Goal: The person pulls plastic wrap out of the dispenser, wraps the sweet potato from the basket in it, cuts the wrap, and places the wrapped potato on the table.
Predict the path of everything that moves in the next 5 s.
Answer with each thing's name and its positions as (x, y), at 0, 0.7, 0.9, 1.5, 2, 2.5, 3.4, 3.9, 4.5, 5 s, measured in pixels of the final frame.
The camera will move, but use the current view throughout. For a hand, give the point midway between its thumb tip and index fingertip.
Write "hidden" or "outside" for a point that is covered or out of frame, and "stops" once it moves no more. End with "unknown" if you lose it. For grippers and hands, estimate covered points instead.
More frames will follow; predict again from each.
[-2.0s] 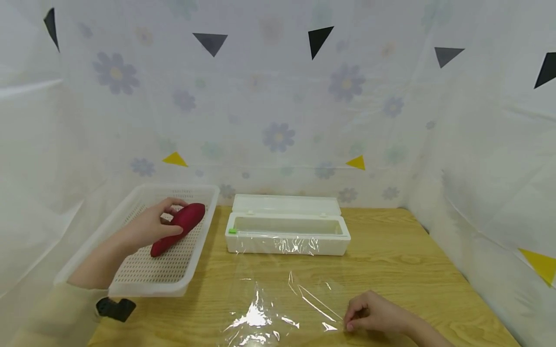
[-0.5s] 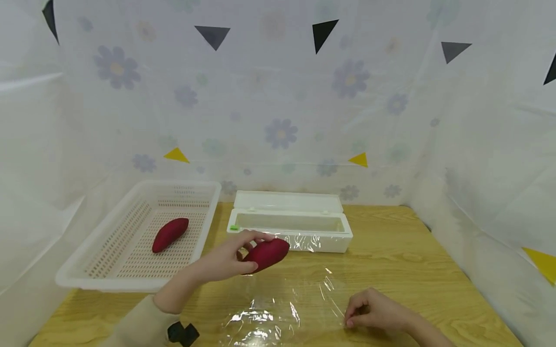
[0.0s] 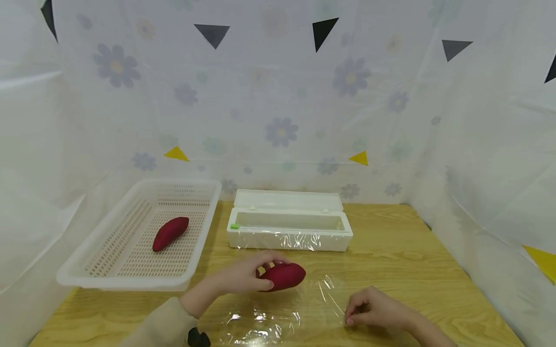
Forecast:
purple-red sweet potato: (282, 277) (290, 295) (290, 295) (289, 304) (290, 309) (290, 309) (290, 309) (293, 297) (293, 291) (290, 292)
clear plastic wrap sheet: (287, 298) (287, 296) (287, 296) (288, 292) (288, 293) (289, 292) (292, 287) (294, 279) (295, 274) (295, 273)
left hand: (284, 275) (293, 293) (293, 292) (279, 286) (251, 321) (239, 345) (271, 331) (280, 317) (283, 295) (282, 286)
right hand: (351, 323) (350, 323) (351, 323) (351, 324) (351, 324) (351, 323) (352, 310) (353, 305) (351, 297) (349, 273)

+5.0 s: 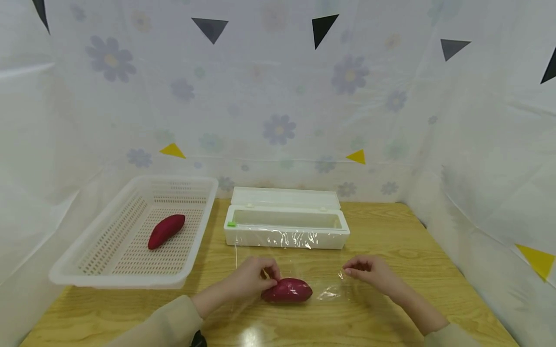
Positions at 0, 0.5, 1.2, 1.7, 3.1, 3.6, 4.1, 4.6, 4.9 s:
purple-red sweet potato: (288, 290) (284, 288) (283, 286) (283, 284) (287, 271) (288, 264) (285, 257) (284, 251) (282, 250)
clear plastic wrap sheet: (293, 271) (290, 268) (286, 267) (286, 267) (287, 256) (288, 253) (285, 250) (285, 246) (283, 245)
left hand: (280, 284) (279, 281) (258, 283) (241, 273) (283, 272) (287, 267) (285, 256) (284, 249) (281, 248)
right hand: (346, 271) (302, 294) (291, 288) (292, 285) (293, 273) (293, 263) (292, 258) (290, 250) (289, 249)

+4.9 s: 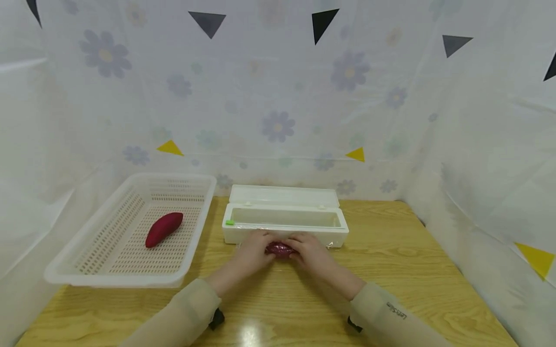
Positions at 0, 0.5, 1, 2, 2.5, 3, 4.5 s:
clear plastic wrap sheet: (282, 244) (281, 244) (280, 245) (283, 245) (283, 246) (271, 246) (271, 246)
left hand: (280, 246) (262, 230) (243, 220) stops
right hand: (288, 248) (288, 248) (288, 249) (292, 250) (292, 249) (273, 230) (238, 215)

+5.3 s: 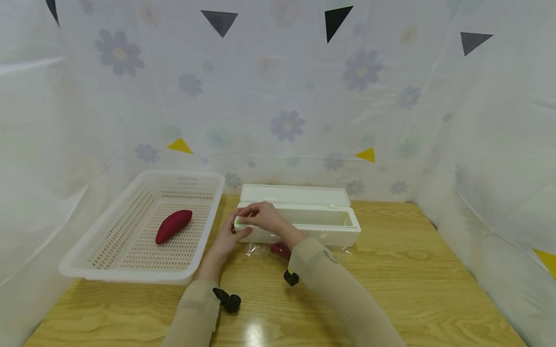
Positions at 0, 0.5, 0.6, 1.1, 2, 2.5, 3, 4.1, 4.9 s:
green slide cutter: (241, 221) hidden hidden hidden (250, 223) (253, 223) (256, 223) (258, 222) (263, 222)
right hand: (241, 219) (244, 222) (244, 222) (248, 223) (254, 222) (256, 223) (259, 223) stops

